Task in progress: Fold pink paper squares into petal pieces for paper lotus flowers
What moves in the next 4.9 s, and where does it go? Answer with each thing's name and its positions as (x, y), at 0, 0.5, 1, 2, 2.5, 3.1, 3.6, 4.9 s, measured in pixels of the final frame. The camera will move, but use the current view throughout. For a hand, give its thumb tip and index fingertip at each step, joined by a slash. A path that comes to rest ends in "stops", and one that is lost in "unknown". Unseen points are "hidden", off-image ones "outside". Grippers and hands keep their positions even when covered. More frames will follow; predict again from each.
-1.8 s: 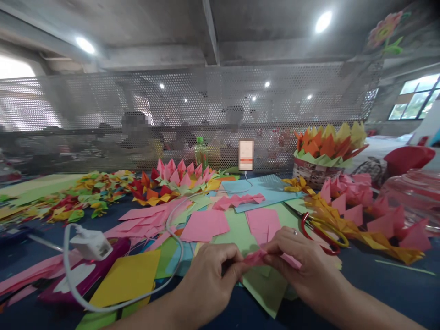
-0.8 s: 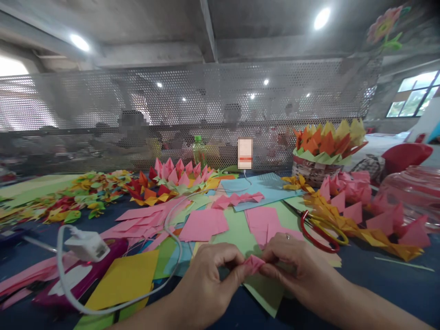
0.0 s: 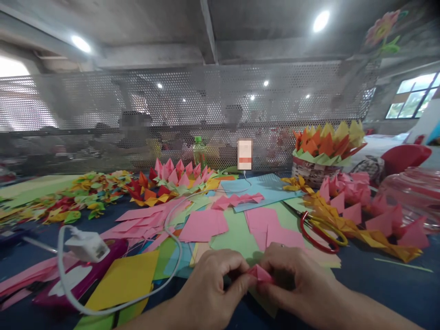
folded pink paper petal: (259, 273) (260, 274) (257, 278) (251, 257) (252, 262) (251, 262) (253, 264) (255, 275)
left hand: (253, 274)/(246, 290) (255, 281)/(245, 297) (255, 281)/(240, 301) (248, 258)/(247, 255) (251, 262)/(253, 261) (255, 262)/(254, 263) (256, 263)/(253, 262) (251, 269)/(253, 274)
right hand: (262, 283)/(266, 289) (265, 280)/(269, 292) (264, 276)/(259, 290) (265, 262)/(252, 250) (264, 261)/(265, 264) (264, 263)/(264, 264) (265, 263)/(264, 262) (274, 270)/(260, 273)

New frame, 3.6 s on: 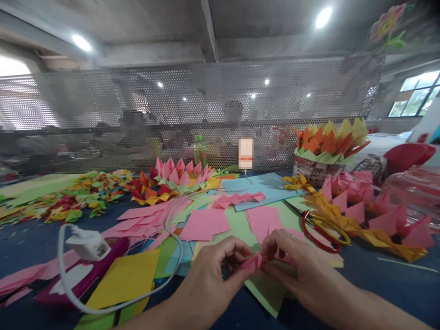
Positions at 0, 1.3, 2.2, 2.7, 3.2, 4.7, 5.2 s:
folded pink paper petal: (255, 263) (257, 274) (258, 275) (258, 272) (258, 269) (261, 273) (256, 280)
left hand: (257, 262)/(254, 261) (252, 269)/(255, 274) (246, 272)/(254, 279) (245, 275)/(249, 287) (238, 287)/(251, 291) (245, 294)/(253, 300) (245, 282)/(259, 283)
right hand: (266, 262)/(266, 261) (275, 270)/(262, 272) (270, 270)/(262, 277) (271, 270)/(266, 284) (275, 270)/(268, 291) (275, 264)/(271, 279) (262, 270)/(263, 272)

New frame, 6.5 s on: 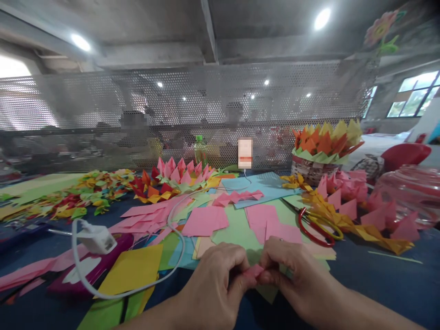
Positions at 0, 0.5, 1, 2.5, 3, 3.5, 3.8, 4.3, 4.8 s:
folded pink paper petal: (254, 271) (258, 252) (259, 246) (268, 246) stops
chain of pink paper petals: (237, 197) (237, 197) (252, 194) (256, 229) (254, 227) (256, 227) (259, 227) (260, 229) (263, 232)
left hand: (253, 268)/(243, 283) (252, 255)/(246, 255) (256, 191)/(251, 184) (259, 242)/(257, 237) (272, 237)/(256, 241) (261, 225)/(253, 236) (264, 227)/(258, 234) (264, 230)/(258, 237) (264, 232)/(257, 239)
right hand: (260, 268)/(268, 278) (269, 250)/(263, 260) (277, 243)/(264, 243) (281, 230)/(272, 227) (279, 233)/(268, 228) (289, 224)/(280, 219) (404, 255)/(392, 250) outside outside

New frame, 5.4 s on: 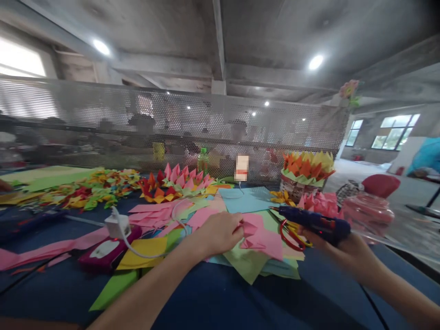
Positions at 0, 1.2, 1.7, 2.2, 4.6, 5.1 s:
dark blue glue gun: (316, 223) (284, 237) hidden hidden (367, 256) (371, 256)
left hand: (241, 227)/(239, 231) (244, 236)/(238, 242) (244, 236)/(237, 243) (244, 232)/(236, 241) (242, 226)/(230, 237) (241, 229)/(229, 239)
right hand: (306, 236)/(300, 234) (283, 254)/(281, 255) unknown

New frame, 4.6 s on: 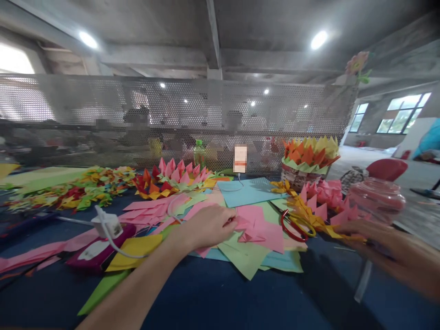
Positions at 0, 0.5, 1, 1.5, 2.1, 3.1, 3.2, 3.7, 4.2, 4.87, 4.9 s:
folded pink paper petal: (250, 237) (247, 236) (263, 221) (261, 226) (262, 226) (261, 228) (261, 228) (265, 235) (267, 241) (268, 245) (268, 245)
chain of pink paper petals: (236, 223) (239, 226) (242, 225) (242, 228) (244, 227) (244, 225) (244, 225) (246, 231) (247, 239) (246, 243) (246, 243)
left hand: (238, 220)/(226, 232) (238, 223)/(225, 235) (242, 226)/(234, 239) (251, 241)/(238, 244) (252, 240)/(240, 245) (258, 231)/(249, 243) (257, 231)/(251, 241) (255, 238)/(244, 252) (258, 243)/(247, 257) (252, 250)/(247, 254) (251, 250)/(246, 254)
right hand: (333, 241)/(320, 233) (256, 236)/(256, 238) (274, 218)/(269, 222) (269, 226)/(266, 231) (267, 228)/(265, 232) (268, 230)/(263, 233) (268, 230)/(263, 234) (264, 239)/(262, 238) (258, 245)/(263, 250) (259, 254)/(259, 248) (259, 253)/(260, 249)

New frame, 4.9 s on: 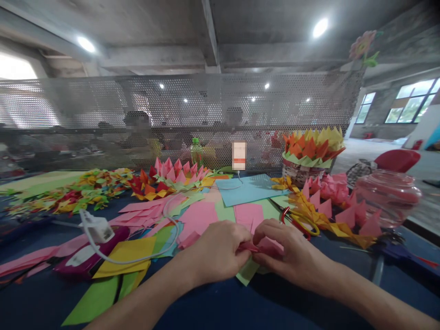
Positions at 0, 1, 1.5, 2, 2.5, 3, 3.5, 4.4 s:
folded pink paper petal: (265, 247) (268, 247) (266, 245) (270, 232) (251, 196) (254, 198) stops
chain of pink paper petals: (241, 246) (243, 244) (249, 244) (246, 228) (235, 196) (231, 200) stops
pink paper square: (249, 217) (249, 217) (249, 217) (249, 217) (249, 217) (249, 217) (261, 230) (248, 233)
left hand: (247, 253)/(242, 257) (251, 249)/(242, 254) (252, 248)/(250, 253) (242, 232)/(246, 222) (233, 197)/(231, 193) (235, 189)/(234, 185) (237, 220)/(239, 219) (244, 237)/(242, 235)
right hand: (256, 255)/(257, 251) (259, 251)/(264, 253) (262, 251)/(268, 255) (261, 231)/(265, 234) (277, 209)/(272, 206) (272, 234)/(268, 224) (269, 224)/(261, 212) (271, 238)/(254, 226)

